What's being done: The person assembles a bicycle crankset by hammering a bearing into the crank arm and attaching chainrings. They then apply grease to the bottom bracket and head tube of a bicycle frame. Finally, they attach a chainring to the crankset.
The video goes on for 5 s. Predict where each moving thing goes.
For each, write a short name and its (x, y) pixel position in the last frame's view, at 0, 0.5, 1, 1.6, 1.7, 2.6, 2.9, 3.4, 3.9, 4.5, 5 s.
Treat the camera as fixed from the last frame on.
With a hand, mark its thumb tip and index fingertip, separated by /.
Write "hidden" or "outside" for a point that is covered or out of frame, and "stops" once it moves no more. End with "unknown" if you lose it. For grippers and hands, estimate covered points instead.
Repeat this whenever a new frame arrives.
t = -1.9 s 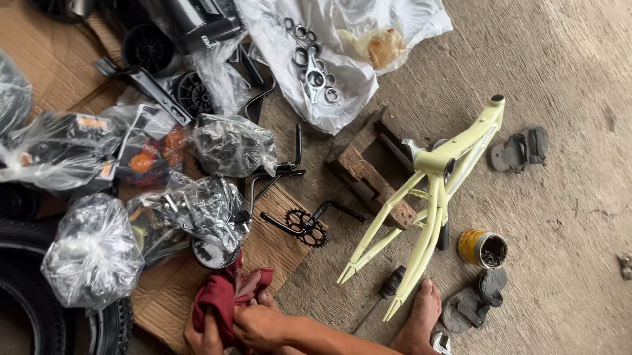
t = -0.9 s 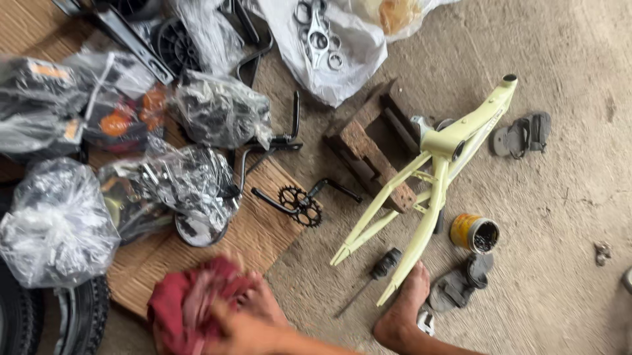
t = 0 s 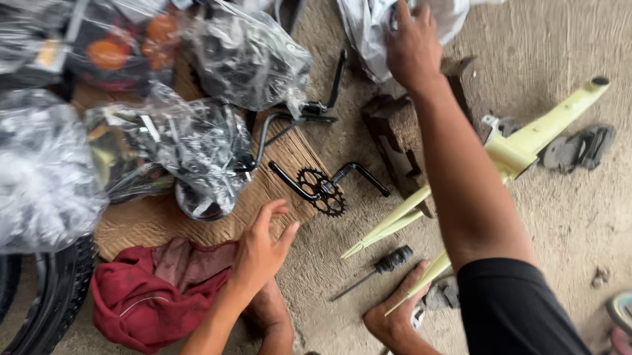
black one-piece crank with chainring: (323, 190) (321, 207) (232, 265) (270, 244) (269, 242) (281, 243) (257, 254) (245, 258) (227, 252) stops
silver caged ball bearing ring: hidden (400, 63) (426, 190) (413, 243) (422, 244) (372, 242) (342, 153) (319, 145) (319, 145) (326, 158) (301, 179)
left hand: (292, 222)/(281, 203) (295, 197)/(298, 196) (185, 235)/(206, 226) (233, 220)/(250, 211) (234, 219)/(249, 211) (252, 227)/(264, 226) (229, 235)/(238, 232) (230, 247)/(204, 227) (316, 184)/(324, 148) (334, 167)/(330, 149) (309, 185)/(322, 171)
right hand: (389, 34)/outside (387, 69)/(393, 52) (451, 187)/(424, 161) (439, 234)/(435, 218) (450, 233)/(444, 217) (389, 219)/(385, 201) (351, 146)/(349, 131) (393, 42)/(395, 36) (384, 24)/(401, 34) (385, 43)/(393, 38) (395, 41)/(399, 39)

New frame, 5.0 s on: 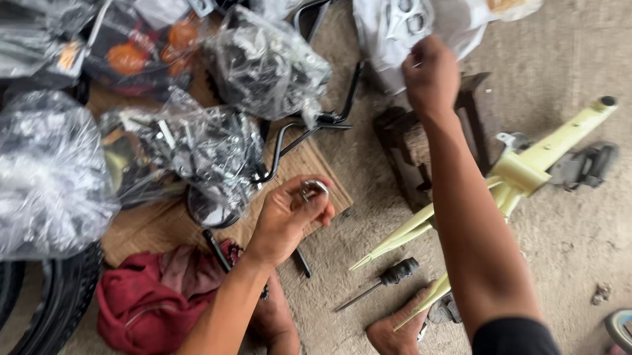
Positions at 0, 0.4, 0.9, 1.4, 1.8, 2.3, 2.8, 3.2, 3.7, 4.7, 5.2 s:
black one-piece crank with chainring: (232, 258) (232, 258) (232, 258) (232, 258) (232, 258) (232, 258) (232, 258) (232, 258) (232, 258) (248, 256) (278, 255)
silver caged ball bearing ring: (313, 189) (295, 177) (310, 192) (310, 193) (302, 193) (294, 193) (303, 204) (298, 209) (274, 204) (202, 232) (208, 238)
left hand: (321, 196)/(333, 182) (288, 178)/(303, 161) (304, 194)/(317, 171) (302, 197)/(317, 177) (310, 199)/(312, 175) (289, 192)/(305, 178) (294, 198)/(315, 189) (290, 202)/(309, 201) (267, 201)/(285, 192) (189, 235)/(199, 217) (211, 247)/(209, 213)
right hand: (407, 54)/(412, 52) (343, 168)/(344, 160) (326, 201)/(329, 191) (330, 198)/(331, 190) (332, 200)/(333, 190) (308, 215)/(315, 180) (301, 223)/(305, 184) (298, 226)/(304, 193) (296, 237)/(314, 191) (245, 254)/(217, 265) (259, 266)/(249, 264)

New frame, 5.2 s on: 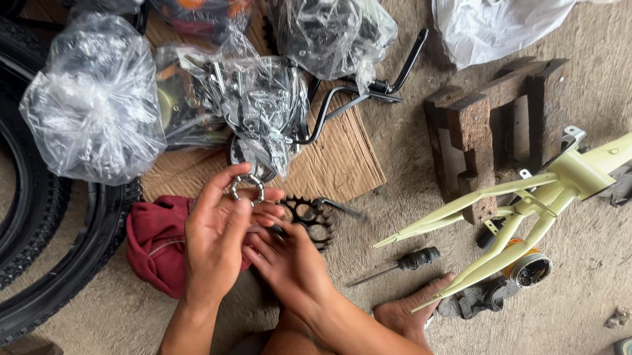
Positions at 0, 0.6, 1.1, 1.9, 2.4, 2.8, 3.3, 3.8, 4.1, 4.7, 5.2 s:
black one-piece crank with chainring: (304, 221) (372, 240) (397, 292) (457, 283) (455, 278) (453, 272) (449, 281) (431, 256) (438, 269) outside outside
silver caged ball bearing ring: (247, 189) (286, 181) (342, 167) (424, 268) (440, 276) (436, 267) (435, 273) (440, 258) (464, 294) outside outside
left hand: (247, 199)/(249, 166) (299, 204)/(290, 159) (350, 205)/(351, 148) (437, 306)/(447, 247) (451, 314)/(448, 253) (437, 301)/(437, 239) (430, 299)/(448, 252) (432, 281)/(453, 243) (450, 315)/(480, 279) (393, 261)/(418, 207) (344, 182)/(344, 143)
right hand: (283, 229)/(273, 226) (366, 252)/(366, 271) (394, 305)/(394, 287) (425, 323)/(403, 299) (443, 332)/(413, 299) (452, 334)/(415, 293) (472, 328)/(424, 282) (446, 265)/(411, 240) (446, 268)/(423, 246) outside outside

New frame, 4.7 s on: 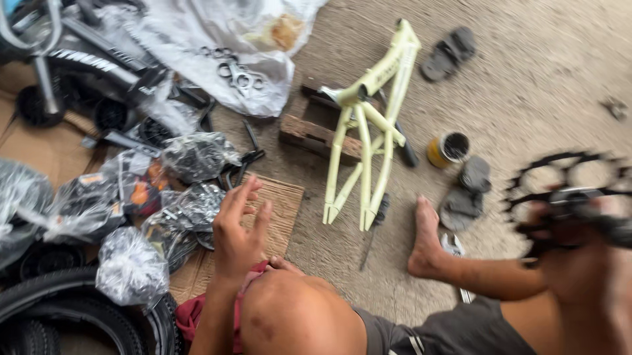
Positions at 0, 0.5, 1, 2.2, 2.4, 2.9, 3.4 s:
black one-piece crank with chainring: (573, 207) (617, 182) (527, 126) (512, 170) (512, 173) (492, 145) (483, 125)
silver caged ball bearing ring: (573, 199) (544, 159) (520, 125) (510, 169) (510, 172) (488, 144) hidden
pale yellow bicycle frame: (365, 123) (365, 123) (365, 123) (343, 120) (352, 98) (331, 67) (403, 51)
left hand: (268, 202)/(255, 174) (275, 208)/(264, 193) (314, 194)/(295, 183) (370, 137)/(381, 92) (375, 104)/(370, 51) (355, 46)/outside (430, 54)/outside
right hand: (599, 206)/(561, 200) outside/(630, 188) (518, 134)/(531, 109) (506, 169)/(520, 165) (504, 172)/(518, 168) (484, 149)/(502, 133) (475, 132)/(487, 111)

